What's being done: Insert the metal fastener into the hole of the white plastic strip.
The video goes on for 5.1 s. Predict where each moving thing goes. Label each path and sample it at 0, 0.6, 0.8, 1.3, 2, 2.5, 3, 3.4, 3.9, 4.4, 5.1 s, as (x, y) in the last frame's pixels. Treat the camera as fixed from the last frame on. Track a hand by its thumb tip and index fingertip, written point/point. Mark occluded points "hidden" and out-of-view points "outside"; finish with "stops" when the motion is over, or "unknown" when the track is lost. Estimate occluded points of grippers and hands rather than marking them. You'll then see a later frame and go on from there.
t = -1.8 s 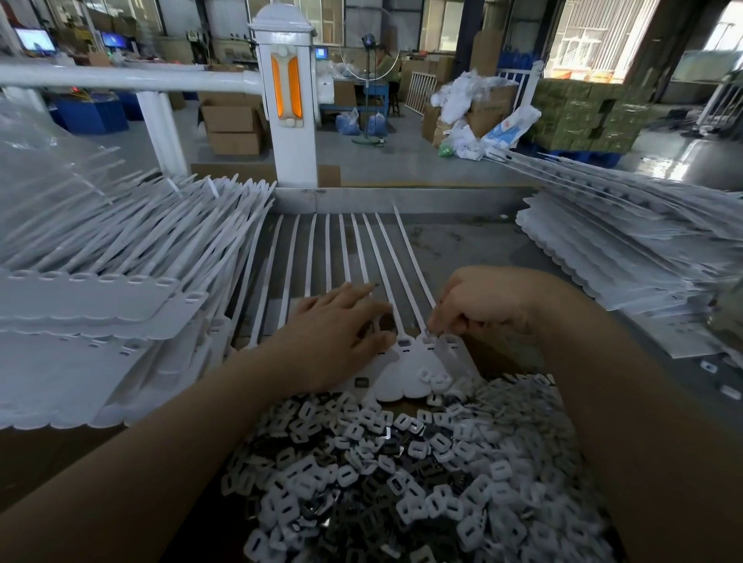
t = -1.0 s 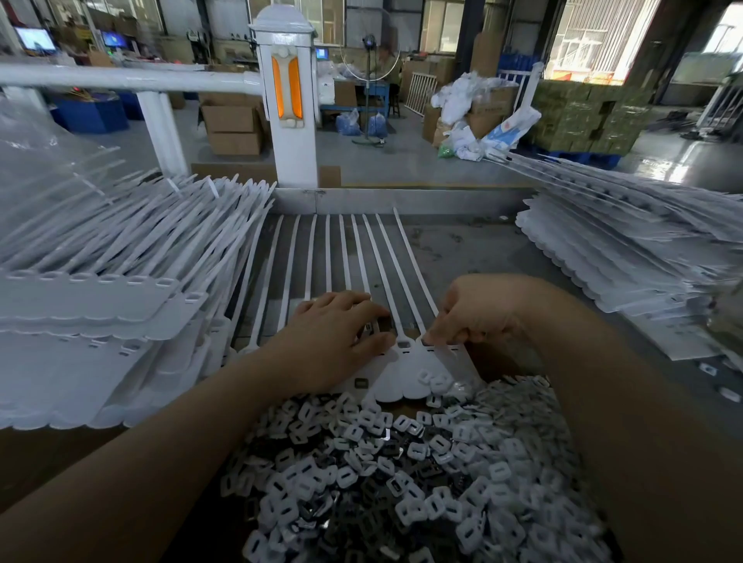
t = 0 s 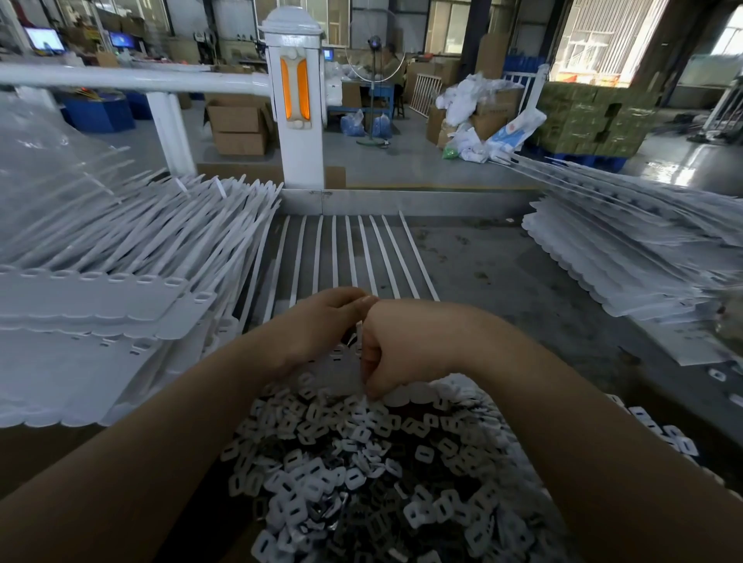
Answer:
small metal fastener: (368, 387) (376, 383) (383, 379) stops
small metal fastener: hidden hidden hidden hidden hidden hidden (385, 325) (379, 312) (385, 295) (399, 308) (418, 316)
left hand: (372, 295)/(386, 310) (372, 295)/(388, 311) (375, 296)/(392, 305) (398, 397)/(391, 378) (416, 441)/(425, 439) (411, 463)/(403, 450) (385, 339)/(384, 344) (376, 321)/(371, 333) (380, 303)/(384, 308) (395, 311)/(395, 312) (419, 309)/(419, 319)
right hand: (363, 389)/(373, 378) (371, 377)/(398, 363) (392, 354)/(417, 349) (403, 343)/(407, 343) (385, 316)/(398, 324) (383, 312)/(396, 320) (393, 313)/(389, 306) (383, 320)/(383, 305) (385, 286)/(389, 302) (399, 298)/(408, 314) (410, 309)/(417, 320)

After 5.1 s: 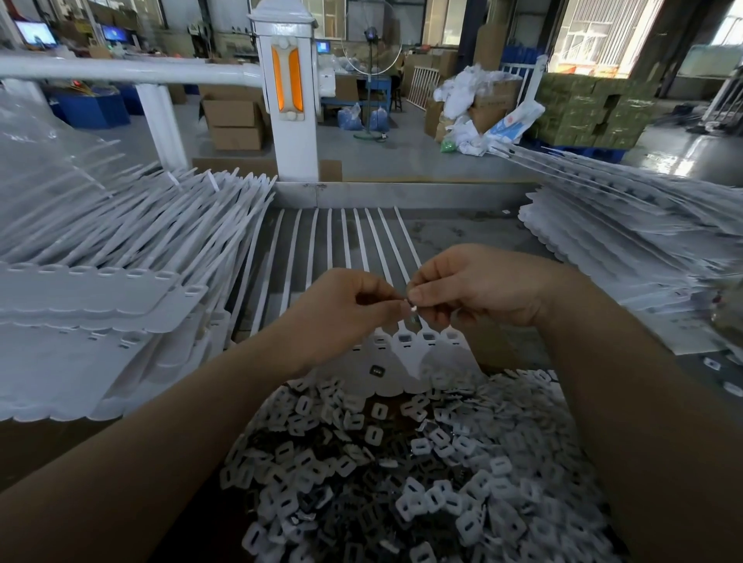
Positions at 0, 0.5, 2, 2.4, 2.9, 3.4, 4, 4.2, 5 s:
small metal fastener: (412, 308) (450, 326) (452, 335) stops
small white plastic cap: hidden hidden hidden hidden hidden (430, 367) (403, 320) (407, 329) (402, 332)
left hand: (413, 300)/(413, 310) (407, 340)/(405, 326) (408, 346)/(405, 329) (388, 330)/(401, 330) (411, 345)/(420, 342) (439, 356)/(440, 354) (407, 308)/(403, 313) (412, 320)/(405, 323) (406, 322)/(403, 325)
right hand: (405, 300)/(411, 312) (457, 325)/(465, 331) (450, 336)/(458, 338) (446, 319)/(456, 329) (435, 319)/(434, 323) stops

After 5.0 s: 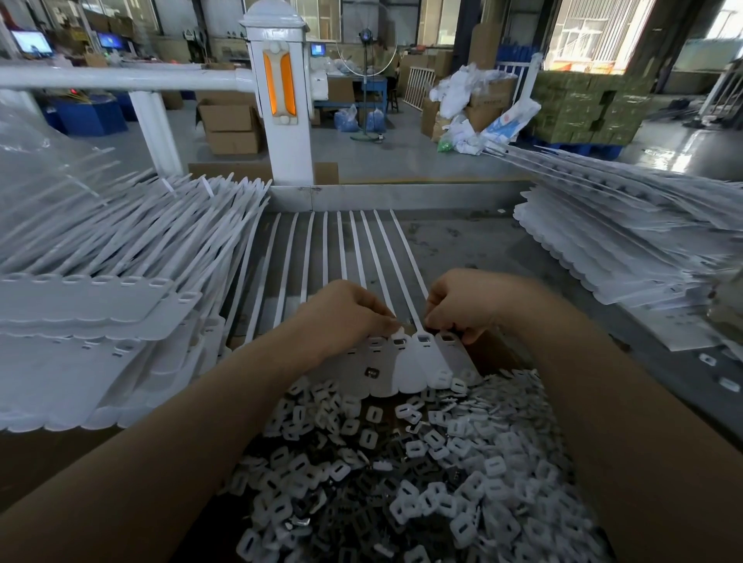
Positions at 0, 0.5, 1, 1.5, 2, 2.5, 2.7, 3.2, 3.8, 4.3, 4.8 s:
small white plastic cap: hidden hidden hidden hidden (455, 379) (443, 360) (422, 334) (424, 329) (426, 335) stops
left hand: (401, 323)/(398, 326) (406, 323)/(396, 335) (409, 336)/(386, 331) (397, 298)/(398, 301) (462, 387)/(465, 368) (449, 363)/(448, 356) (421, 331)/(428, 327) (422, 317)/(442, 319) (420, 323)/(439, 323) (419, 330)/(436, 325) (423, 331)/(433, 332)

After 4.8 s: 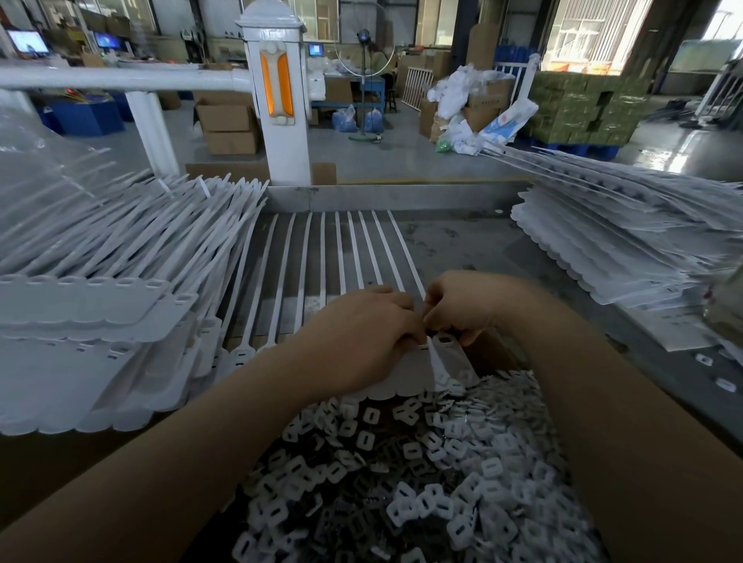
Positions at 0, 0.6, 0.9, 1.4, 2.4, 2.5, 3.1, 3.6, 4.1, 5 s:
small white plastic cap: hidden hidden (451, 375) (413, 328) (401, 315) (406, 317) (415, 321) stops
left hand: (421, 332)/(431, 333) (421, 347)/(438, 340) (456, 377)/(465, 365) (411, 320)/(417, 327) (400, 300)/(399, 311) (404, 301)/(407, 312) (414, 306)/(420, 315) (414, 305)/(420, 317) stops
right hand: (424, 325)/(424, 324) (424, 325)/(425, 324) (425, 322)/(425, 325) (419, 309)/(421, 312) (436, 301)/(441, 312) (433, 305)/(437, 314) (435, 307)/(434, 308) stops

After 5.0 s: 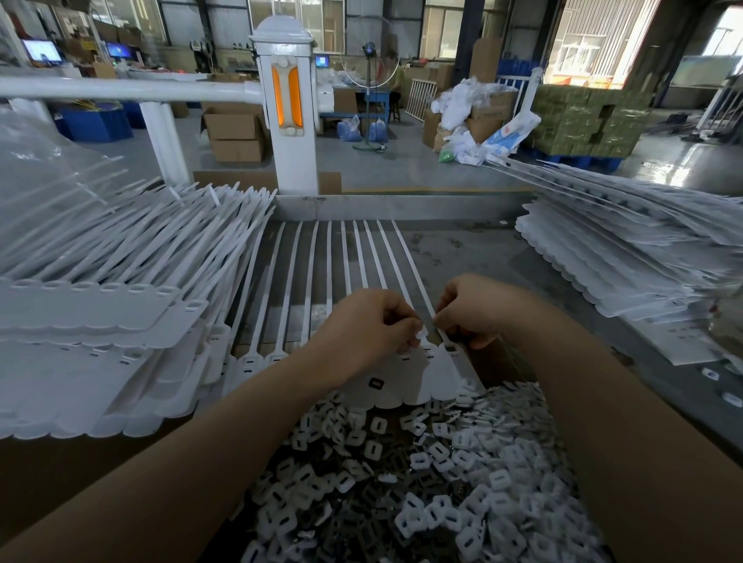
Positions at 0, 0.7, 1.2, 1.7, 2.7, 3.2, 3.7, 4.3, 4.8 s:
small white plastic cap: (421, 333) (446, 340) (450, 346) (450, 347) (450, 346) (450, 345) (450, 345) (450, 345) hidden
left hand: (419, 318)/(423, 330) (447, 326)/(443, 337) (449, 334)/(443, 346) (457, 339)/(450, 336) (429, 347)/(464, 334) (410, 348)/(450, 337) (381, 366)/(385, 359) (373, 304)/(381, 309) (334, 308)/(350, 309)
right hand: (438, 322)/(439, 322) (437, 322)/(436, 323) (438, 322)/(436, 322) (437, 324)/(436, 323) (441, 323)/(438, 323) (436, 322)/(437, 323) (435, 322)/(439, 324) (438, 312)/(439, 313) (317, 409)/(278, 396)

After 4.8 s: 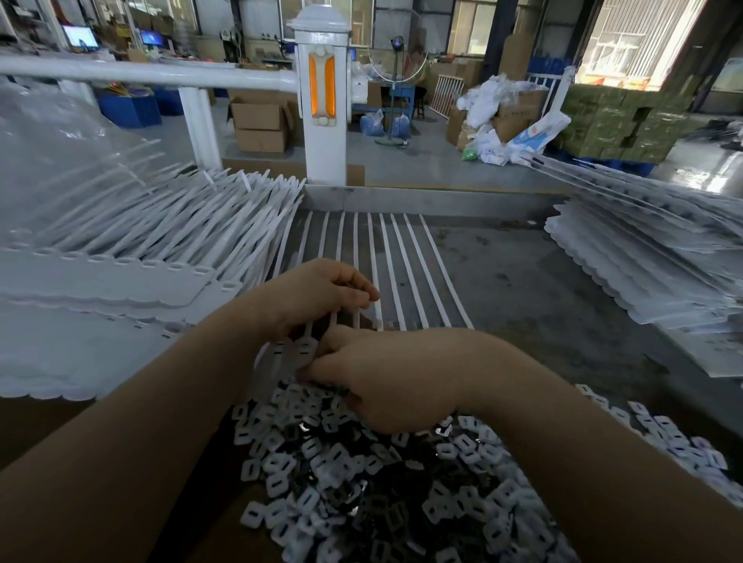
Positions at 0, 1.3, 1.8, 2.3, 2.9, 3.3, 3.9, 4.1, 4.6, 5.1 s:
white plastic strip sheet: (358, 335) (358, 335) (358, 335) (358, 335) (358, 335) (361, 339) (376, 318) (385, 298) (383, 282) (387, 278)
left hand: (365, 299)/(381, 301) (369, 300)/(382, 302) (378, 298)/(387, 303) (486, 411)/(493, 343) (368, 384)/(391, 319) (375, 409)/(380, 330) (399, 400)/(388, 321) (410, 387)/(398, 297) (385, 344)/(391, 270) (393, 326)/(387, 264)
right hand: (349, 396)/(309, 381) (402, 365)/(380, 380) (381, 330)/(351, 351) (446, 311)/(427, 314) (455, 297)/(433, 299) (461, 304)/(448, 303) (473, 297)/(468, 290) (471, 256)/(480, 237) (462, 275)/(478, 226) (413, 315)/(423, 244)

